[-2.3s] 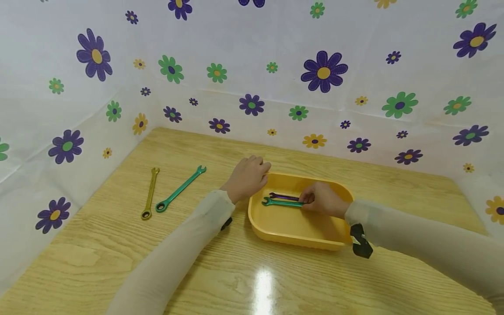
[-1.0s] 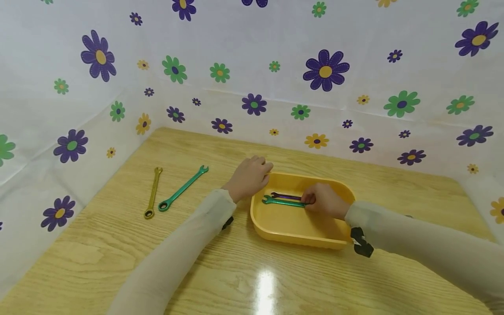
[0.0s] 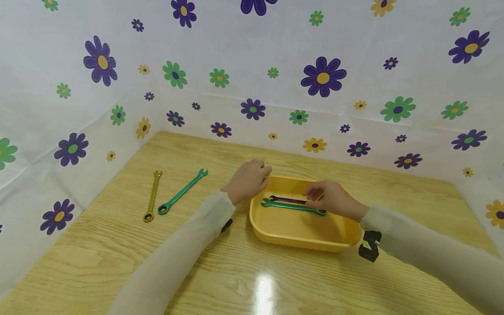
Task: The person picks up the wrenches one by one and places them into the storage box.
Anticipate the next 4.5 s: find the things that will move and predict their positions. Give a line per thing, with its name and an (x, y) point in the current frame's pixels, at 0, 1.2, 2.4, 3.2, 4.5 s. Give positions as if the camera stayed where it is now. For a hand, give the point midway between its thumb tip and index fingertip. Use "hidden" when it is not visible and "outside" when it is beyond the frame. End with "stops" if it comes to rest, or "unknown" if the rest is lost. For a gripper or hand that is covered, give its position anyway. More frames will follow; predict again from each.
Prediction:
right hand: (295, 199) (338, 176) (409, 191) (421, 210) (416, 226)

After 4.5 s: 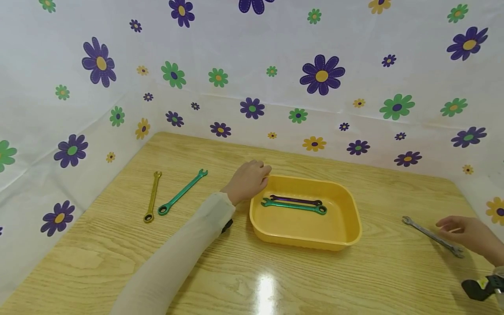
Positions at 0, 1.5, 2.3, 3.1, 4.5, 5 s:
right hand: (416, 223) (414, 232) stops

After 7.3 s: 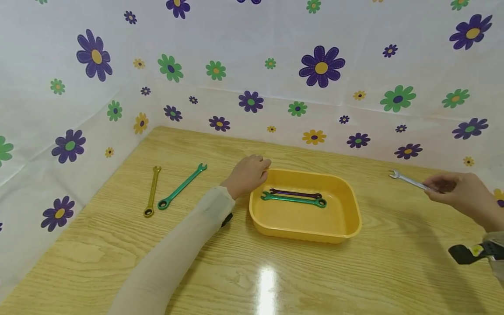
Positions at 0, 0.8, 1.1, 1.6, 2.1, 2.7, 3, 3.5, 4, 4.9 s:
silver open-end wrench: (421, 186) (374, 174) (355, 174) (325, 182) (307, 190) (297, 195) (296, 197) (294, 200) (296, 200) (292, 204)
right hand: (404, 187) (362, 178) (344, 178) (317, 185) (300, 191) (291, 196) (289, 197) (287, 200) (289, 199) (286, 202)

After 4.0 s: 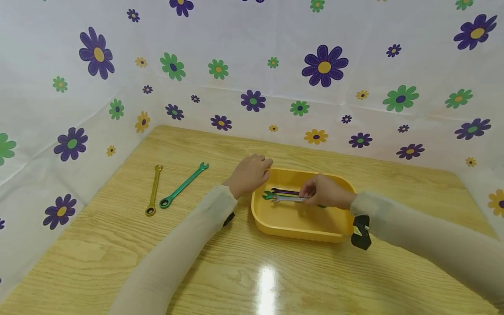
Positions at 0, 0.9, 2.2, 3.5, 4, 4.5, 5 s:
right hand: (291, 199) (288, 202) (288, 201) (288, 202) (289, 199) (290, 192) (313, 175)

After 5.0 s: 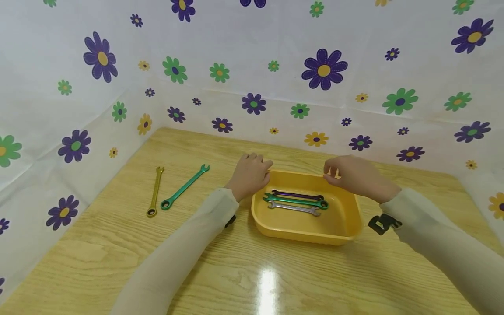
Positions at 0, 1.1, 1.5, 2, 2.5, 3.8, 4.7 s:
left hand: (261, 169) (260, 169) (259, 169) (258, 170) (257, 170) (253, 169) (233, 189)
right hand: (313, 177) (335, 177) (333, 178) (328, 181) stops

